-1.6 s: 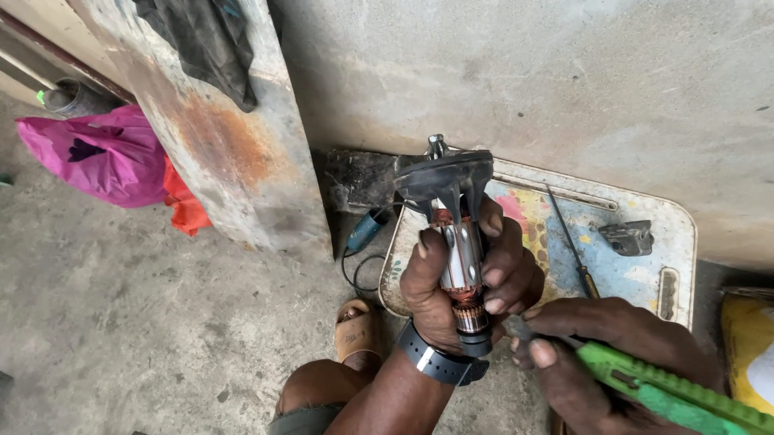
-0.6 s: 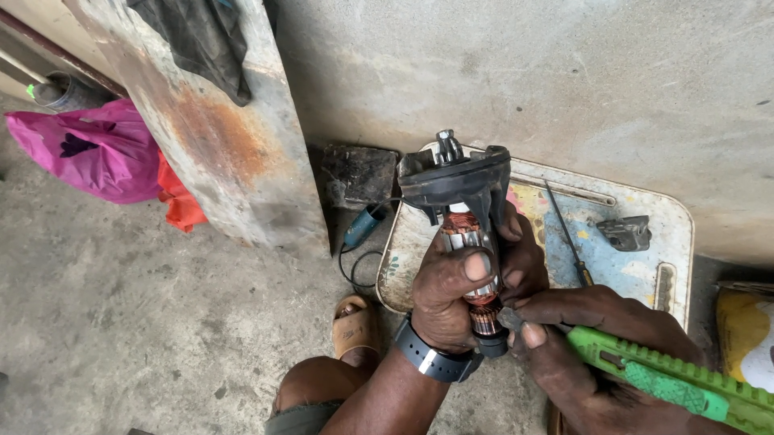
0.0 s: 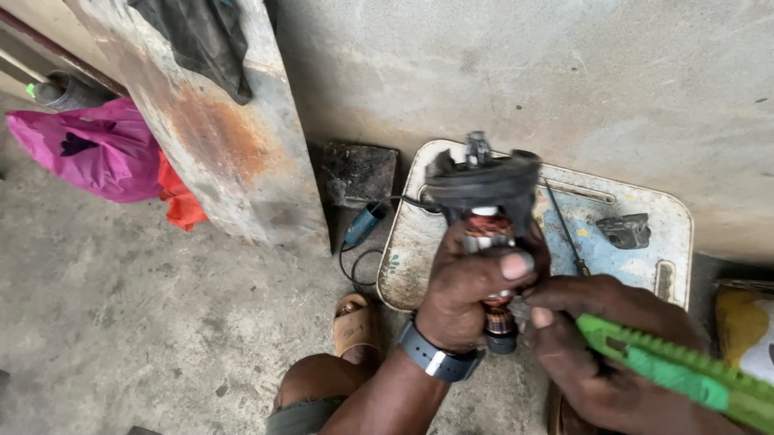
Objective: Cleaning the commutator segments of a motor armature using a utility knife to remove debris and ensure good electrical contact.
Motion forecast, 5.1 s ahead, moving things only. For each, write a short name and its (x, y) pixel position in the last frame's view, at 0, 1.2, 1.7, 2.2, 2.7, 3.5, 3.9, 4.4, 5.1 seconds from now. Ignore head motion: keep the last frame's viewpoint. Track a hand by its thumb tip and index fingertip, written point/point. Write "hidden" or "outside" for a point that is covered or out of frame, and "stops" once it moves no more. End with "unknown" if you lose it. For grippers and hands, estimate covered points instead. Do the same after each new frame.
motor armature with black end housing: (489, 239) (460, 234) (484, 210) (488, 208) (472, 206) (486, 208) (488, 209) (489, 208) (493, 212)
green utility knife: (665, 365) (540, 383) (572, 376) (560, 387) (663, 402) (674, 366) (665, 362) (661, 358) (649, 373)
left hand: (520, 258)/(523, 228) (436, 247)/(522, 220) (464, 190)/(523, 201) (451, 189)/(528, 194) (427, 185)/(524, 195) (451, 186)/(536, 203) (455, 187)/(538, 202) (460, 191)/(532, 199) (479, 189)/(514, 204)
right hand: (534, 315)/(523, 305) (479, 333)/(518, 308) (497, 311)/(541, 294) (489, 306)/(534, 297) (589, 372)/(547, 309) (547, 309)/(543, 286) (541, 306)/(534, 285) (538, 302)/(533, 279) (536, 307)/(532, 292)

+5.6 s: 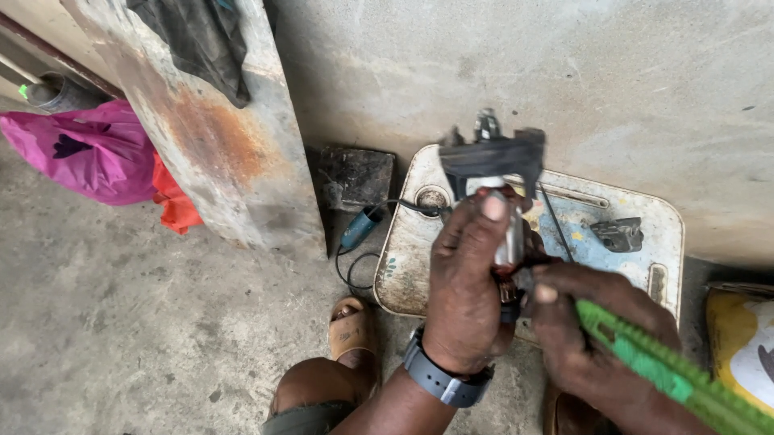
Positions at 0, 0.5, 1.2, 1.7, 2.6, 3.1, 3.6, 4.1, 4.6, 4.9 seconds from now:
green utility knife: (653, 361) (661, 360) (654, 365) (633, 372) (654, 377) (639, 378) (664, 355) (700, 397) (672, 389) (666, 388)
left hand: (499, 208)/(515, 206) (483, 190)/(515, 209) (488, 193)/(511, 212) (487, 191)/(503, 212) (489, 194)/(509, 210) (491, 195)/(498, 209) (496, 195)/(507, 212) (472, 201)/(543, 220) (478, 211)/(536, 221) (484, 209)/(528, 223)
right hand: (544, 290)/(545, 267) (545, 295)/(546, 281) (539, 298)/(538, 280) (536, 299)/(528, 285) (541, 313)/(535, 296) (536, 305)/(525, 291) (544, 306)/(534, 293) (580, 330)/(562, 324) (559, 315)/(551, 309) (555, 313)/(546, 304)

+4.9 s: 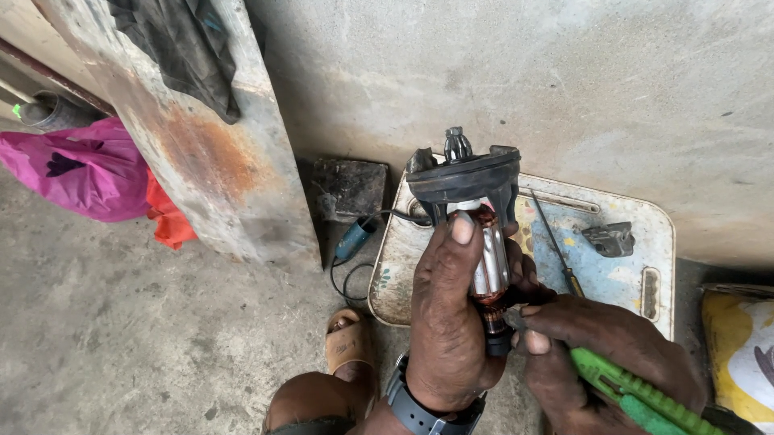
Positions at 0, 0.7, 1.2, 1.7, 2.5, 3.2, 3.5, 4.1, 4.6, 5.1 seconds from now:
green utility knife: (643, 398) (639, 384) (645, 384) (628, 391) (662, 409) (632, 401) (637, 395) (650, 382) (693, 376) (647, 403)
left hand: (462, 223)/(507, 235) (469, 218)/(493, 233) (456, 211)/(494, 223) (460, 211)/(492, 229) (441, 221)/(521, 242) (448, 225)/(519, 238) (449, 221)/(517, 234) (454, 220)/(516, 229) (440, 222)/(518, 240) (438, 232)/(525, 254)
right hand: (535, 324)/(527, 315) (526, 326)/(517, 308) (534, 325)/(530, 306) (526, 322)/(518, 309) (546, 339)/(533, 337) (531, 333)/(515, 318) (531, 327)/(520, 316) (531, 325)/(522, 306) (565, 331)/(547, 327) (538, 344)/(526, 337)

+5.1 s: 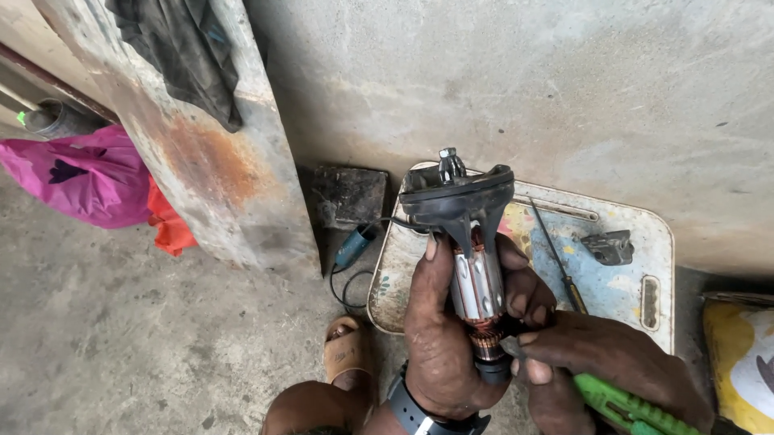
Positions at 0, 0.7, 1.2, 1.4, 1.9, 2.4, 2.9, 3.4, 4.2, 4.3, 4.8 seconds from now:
green utility knife: (641, 413) (622, 416) (631, 402) (644, 396) (661, 386) (658, 412) (639, 411) (637, 400) (643, 382) (657, 365) (655, 415)
left hand: (434, 241)/(519, 263) (439, 239)/(520, 258) (443, 234)/(516, 250) (447, 234)/(518, 251) (434, 229)/(509, 252) (430, 240)/(509, 270) (435, 242)/(518, 264) (441, 235)/(518, 257) (441, 224)/(507, 245) (434, 225)/(509, 250) (429, 243)/(508, 278)
right hand: (533, 354)/(521, 346) (526, 359)/(509, 351) (522, 339)/(515, 328) (529, 335)/(519, 322) (533, 343)/(527, 330) (533, 363)/(521, 371) (530, 360)/(519, 360) (525, 342)/(517, 328) (521, 335)/(510, 318) (531, 333)/(520, 325) (532, 365)/(524, 349)

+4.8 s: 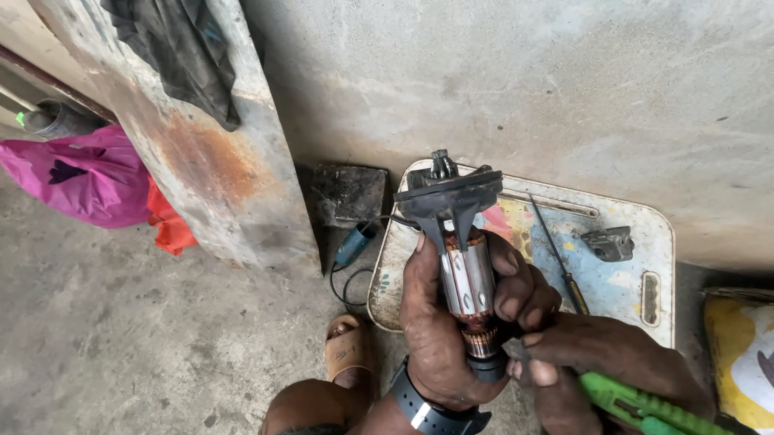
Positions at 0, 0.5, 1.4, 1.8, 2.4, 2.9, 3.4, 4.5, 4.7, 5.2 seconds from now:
motor armature with black end housing: (463, 266) (466, 262) (470, 255) (464, 251) (451, 249) (449, 265) (452, 265) (459, 255) (457, 252) (439, 266)
green utility knife: (653, 411) (639, 398) (640, 389) (642, 376) (665, 348) (640, 407) (631, 395) (641, 365) (637, 352) (648, 395)
left hand: (426, 240)/(505, 275) (427, 238)/(508, 271) (435, 229)/(512, 257) (431, 224)/(507, 253) (418, 221)/(490, 254) (414, 245)/(491, 280) (421, 244)/(493, 280) (425, 224)/(495, 263) (422, 223)/(493, 260) (402, 251)/(480, 285)
right hand: (530, 361)/(522, 346) (526, 343)/(516, 341) (524, 333)/(515, 322) (516, 334)/(505, 318) (536, 323)/(527, 313) (521, 360)/(519, 343) (514, 355)/(509, 331) (514, 325)/(507, 314) (512, 328)/(505, 320) (524, 352)/(514, 353)

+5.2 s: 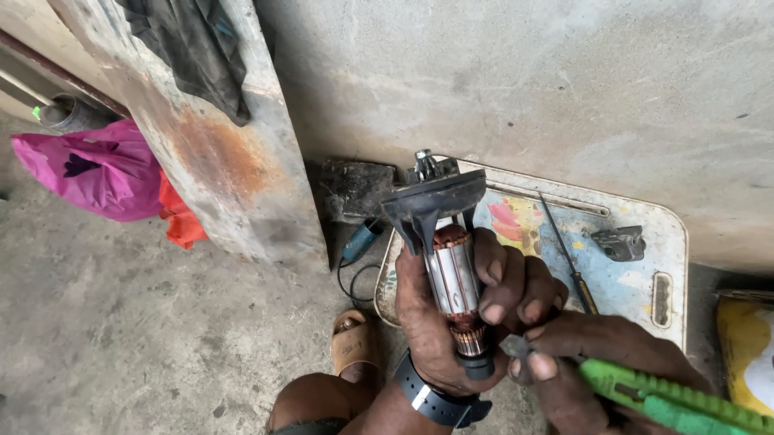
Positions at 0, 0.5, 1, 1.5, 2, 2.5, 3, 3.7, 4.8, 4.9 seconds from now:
motor armature with black end housing: (450, 262) (457, 264) (457, 261) (461, 258) (425, 248) (436, 268) (440, 262) (460, 244) stops
green utility knife: (663, 398) (642, 398) (632, 401) (650, 372) (647, 405) (621, 406) (537, 402) (552, 406) (660, 397) (661, 388)
left hand: (413, 247)/(492, 283) (422, 243)/(500, 284) (418, 241)/(499, 283) (422, 230)/(500, 272) (387, 246)/(471, 269) (388, 269)/(477, 301) (393, 265)/(482, 282) (390, 252)/(517, 242) (402, 241)/(511, 265) (409, 242)/(510, 267)
right hand: (536, 351)/(525, 352) (519, 352)/(515, 336) (515, 348)/(505, 351) (517, 334)/(509, 320) (542, 319)/(516, 315) (547, 363)/(532, 323) (461, 358)/(492, 326) (487, 339)/(516, 321) (555, 344)/(525, 316) (553, 339)/(524, 313)

